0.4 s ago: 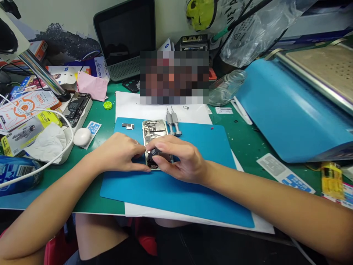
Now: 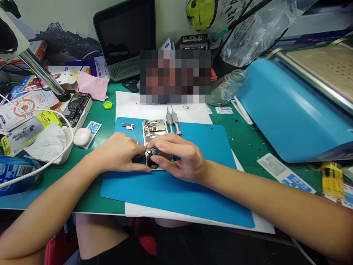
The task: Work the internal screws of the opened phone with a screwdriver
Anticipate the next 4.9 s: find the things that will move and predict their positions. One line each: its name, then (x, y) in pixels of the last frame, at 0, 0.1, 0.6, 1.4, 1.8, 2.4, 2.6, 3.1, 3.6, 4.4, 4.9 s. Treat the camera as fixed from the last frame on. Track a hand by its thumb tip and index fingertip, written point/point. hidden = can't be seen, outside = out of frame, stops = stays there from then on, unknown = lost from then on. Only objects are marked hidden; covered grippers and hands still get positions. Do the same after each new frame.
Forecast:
dark grey precision screwdriver: (154, 152) (154, 152) (155, 154) (152, 152) (152, 153) (152, 154) (153, 153) (153, 153) (156, 150) (169, 132) (168, 131)
left hand: (151, 169)/(133, 159) (153, 168)/(135, 159) (151, 167)/(135, 161) (151, 162)/(143, 153) (154, 163)/(143, 161) (152, 166)/(143, 161) (152, 166)/(145, 158) (136, 157)/(137, 157) (134, 152)/(139, 154) (141, 140)/(139, 141) (140, 141)/(137, 143)
right hand: (154, 160)/(155, 151) (157, 158)/(155, 152) (153, 163)/(157, 156) (155, 157)/(153, 150) (155, 158)/(153, 151) (153, 161)/(153, 155) (153, 163)/(153, 154) (153, 161)/(156, 150) (155, 159)/(164, 143) (165, 140)/(184, 118) (165, 139)/(182, 117)

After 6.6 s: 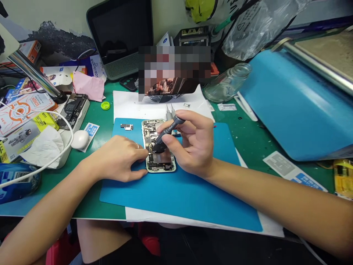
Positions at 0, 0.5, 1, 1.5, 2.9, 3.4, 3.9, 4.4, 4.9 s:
dark grey precision screwdriver: (167, 131) (165, 134) (166, 135) (166, 135) (166, 136) (167, 136) (169, 138) (168, 147) (167, 146)
left hand: (145, 168)/(135, 164) (146, 169)/(141, 163) (143, 166)/(141, 165) (142, 161)/(139, 162) (140, 159)/(137, 160) (144, 165)/(139, 163) (151, 171)/(143, 163) (152, 171)/(144, 163) (154, 170)/(141, 162)
right hand: (164, 139)/(177, 115) (162, 144)/(175, 121) (161, 145)/(174, 122) (162, 145)/(173, 124) (162, 145)/(178, 124) (164, 145)/(176, 125) (165, 146)/(180, 125) (160, 156)/(167, 139) (156, 154)/(163, 137)

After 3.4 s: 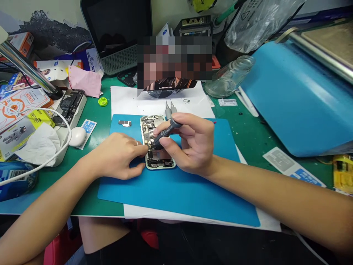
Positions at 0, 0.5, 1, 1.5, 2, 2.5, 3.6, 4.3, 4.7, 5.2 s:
dark grey precision screwdriver: (165, 132) (167, 135) (166, 144) (165, 143) (236, 178) (225, 179) (187, 147) hidden hidden hidden
left hand: (142, 163)/(137, 160) (150, 169)/(141, 161) (150, 169)/(142, 161) (152, 167)/(139, 159) (113, 203)/(103, 215) (103, 196)/(92, 213) (153, 192)/(151, 171) (150, 188)/(149, 166) (152, 187)/(150, 163) (152, 187)/(149, 163)
right hand: (162, 142)/(174, 121) (163, 143)/(178, 120) (158, 153)/(164, 135) (154, 151)/(160, 134) (236, 172)/(247, 148) (225, 170)/(225, 148) (183, 149)/(179, 136) (154, 165)/(151, 163) stops

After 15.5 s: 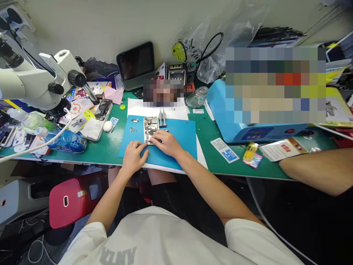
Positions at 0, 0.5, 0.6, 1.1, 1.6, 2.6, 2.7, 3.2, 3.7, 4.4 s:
right hand: (151, 138)/(151, 142) (151, 138)/(152, 143) (151, 138)/(152, 143) (151, 138)/(152, 142) (152, 137)/(153, 142) (155, 132)/(155, 137) stops

